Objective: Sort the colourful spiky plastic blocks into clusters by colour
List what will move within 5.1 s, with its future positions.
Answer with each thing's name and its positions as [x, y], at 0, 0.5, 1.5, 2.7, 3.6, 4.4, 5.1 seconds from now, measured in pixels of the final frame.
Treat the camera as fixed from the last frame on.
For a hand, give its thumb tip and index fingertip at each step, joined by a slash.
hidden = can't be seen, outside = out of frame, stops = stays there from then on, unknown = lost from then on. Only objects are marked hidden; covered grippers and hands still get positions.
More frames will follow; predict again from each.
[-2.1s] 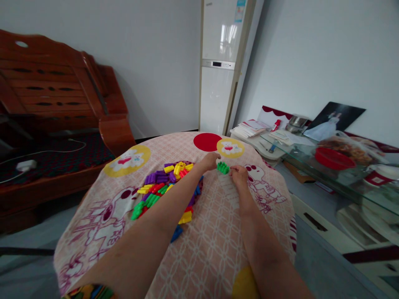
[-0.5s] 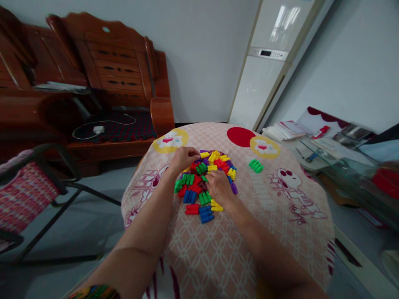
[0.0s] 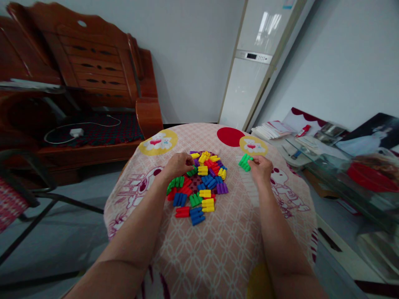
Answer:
green spiky block: [192, 172] [195, 166] [225, 170] hidden hidden hidden hidden
green spiky block: [195, 200] [195, 200] [195, 200] [194, 200] [251, 156] hidden hidden
green spiky block: [178, 182] [178, 182] hidden hidden [189, 181] [204, 168] [234, 162]
left hand: [192, 168]/[193, 167] [195, 163]/[194, 162] [212, 167]/[210, 167] [178, 184]/[182, 179] [187, 182]/[190, 177] [205, 165]/[204, 162] [209, 169]/[209, 165]
right hand: [250, 161]/[249, 158] [244, 166]/[243, 166] [231, 169]/[227, 168] [197, 203]/[194, 200] [254, 159]/[252, 156] [254, 159]/[250, 158] [236, 163]/[235, 164]

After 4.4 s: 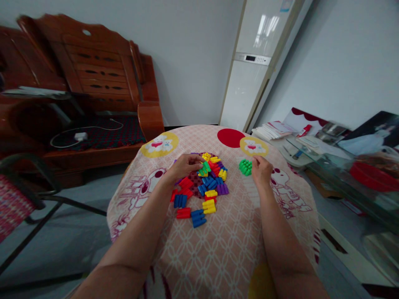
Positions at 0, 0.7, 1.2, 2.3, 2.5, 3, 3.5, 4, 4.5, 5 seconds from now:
green spiky block: [204, 169] [234, 163] [242, 165] hidden hidden hidden hidden hidden hidden hidden
green spiky block: [169, 189] [169, 189] [169, 189] [209, 176] [237, 162] [250, 170] hidden hidden hidden hidden
left hand: [205, 167]/[205, 163] [209, 170]/[209, 166] [195, 164]/[195, 163] [210, 171]/[209, 171] [207, 165]/[205, 165] [189, 160]/[189, 159] [183, 159]/[183, 158] [182, 161]/[182, 160] [187, 164]/[188, 164] [191, 195]/[196, 190]
right hand: [254, 159]/[250, 158] [236, 164]/[235, 165] [242, 169]/[243, 169] [209, 183]/[208, 175] [235, 169]/[234, 160] [248, 176]/[253, 176] [249, 171]/[254, 170] [259, 168]/[258, 174] stops

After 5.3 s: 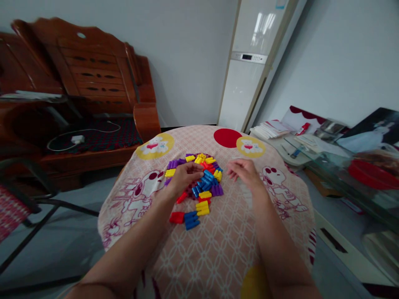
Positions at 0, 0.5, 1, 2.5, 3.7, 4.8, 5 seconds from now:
blue spiky block: [206, 175] [229, 162] [267, 167] [264, 172] hidden hidden hidden
blue spiky block: hidden hidden hidden [237, 159] [262, 171] [268, 170] [269, 170]
left hand: [205, 174]/[202, 170] [203, 175]/[202, 172] [194, 180]/[194, 181] [207, 174]/[204, 175] [209, 184]/[209, 184] [208, 184]/[209, 184] [207, 181]/[207, 181]
right hand: [228, 164]/[227, 168] [232, 163]/[231, 164] [269, 169]/[269, 169] [235, 161]/[233, 159] [261, 172]/[263, 170] [269, 173]/[271, 172] [269, 172]/[273, 172]

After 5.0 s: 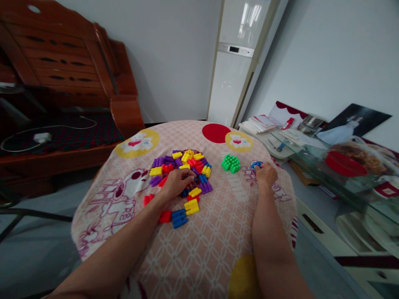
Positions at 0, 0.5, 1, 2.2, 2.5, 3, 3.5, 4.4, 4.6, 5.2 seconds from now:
blue spiky block: hidden [190, 180] [190, 178] [256, 165] [255, 166] hidden hidden hidden hidden hidden
blue spiky block: hidden hidden hidden hidden hidden hidden hidden [195, 168] [197, 171] [237, 157]
left hand: [195, 178]/[196, 178] [187, 176]/[188, 175] [192, 179]/[191, 174] [201, 178]/[200, 177] [195, 174]/[195, 173] [169, 164]/[175, 160] [179, 176]/[186, 170] [192, 172]/[191, 168] [197, 177]/[195, 171] [198, 176]/[197, 171]
right hand: [257, 167]/[260, 167] [241, 158]/[241, 160] [217, 166]/[217, 169] [261, 169]/[260, 169] [258, 167]/[258, 168] [251, 158]/[250, 161] [242, 159]/[242, 162] [202, 171]/[199, 168] [201, 171]/[201, 172] [241, 157]/[239, 156]

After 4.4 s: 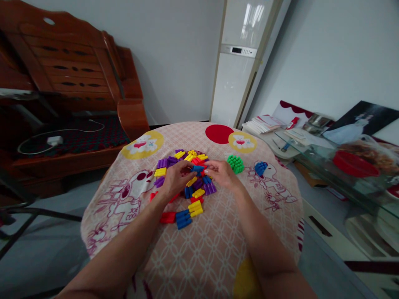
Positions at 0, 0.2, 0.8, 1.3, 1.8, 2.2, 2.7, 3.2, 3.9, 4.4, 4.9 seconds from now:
blue spiky block: [198, 169] [201, 172] [241, 158] [267, 172] [264, 171] hidden hidden hidden hidden hidden hidden
blue spiky block: hidden hidden [203, 177] [203, 177] [203, 177] [204, 176] [209, 171] [274, 168] [266, 171] hidden hidden
blue spiky block: hidden hidden hidden hidden hidden hidden hidden hidden [210, 165] [210, 165] [221, 161]
left hand: [196, 173]/[195, 169] [201, 177]/[198, 172] [201, 177]/[200, 172] [202, 178]/[201, 173] [202, 178]/[201, 174] [202, 178]/[201, 172] [202, 177]/[201, 171] [202, 176]/[201, 173] [194, 170]/[194, 169] [197, 183]/[201, 180] [198, 183]/[200, 181]
right hand: [205, 172]/[202, 168] [205, 172]/[205, 172] [244, 157]/[243, 157] [274, 170]/[269, 168] [272, 169]/[267, 166] [221, 168]/[218, 171] [214, 177]/[210, 175] [278, 167]/[278, 166] [274, 166]/[272, 166] [206, 176]/[211, 178] [221, 164]/[220, 164]

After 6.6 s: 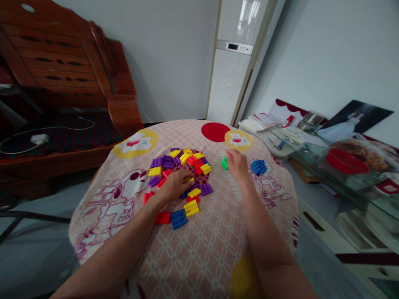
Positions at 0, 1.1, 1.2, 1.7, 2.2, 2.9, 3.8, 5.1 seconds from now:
blue spiky block: hidden [206, 175] [206, 175] [201, 173] [199, 176] [236, 157] [263, 167] hidden
yellow spiky block: [206, 168] [201, 179] [201, 178] [194, 174] [190, 181] stops
blue spiky block: hidden hidden hidden [184, 192] [184, 192] [184, 192] [184, 192] [251, 158]
left hand: [194, 182]/[196, 182] [193, 183]/[197, 177] [193, 183]/[197, 178] [198, 178]/[192, 170] [195, 173]/[194, 169] [187, 166]/[184, 165] [187, 167]/[184, 165] [176, 166]/[177, 161]
right hand: [228, 155]/[224, 154] [203, 183]/[199, 172] [203, 180]/[201, 172] [198, 178]/[200, 168] [202, 177]/[199, 170] [240, 157]/[238, 154] [273, 164]/[269, 161] [254, 159]/[252, 157]

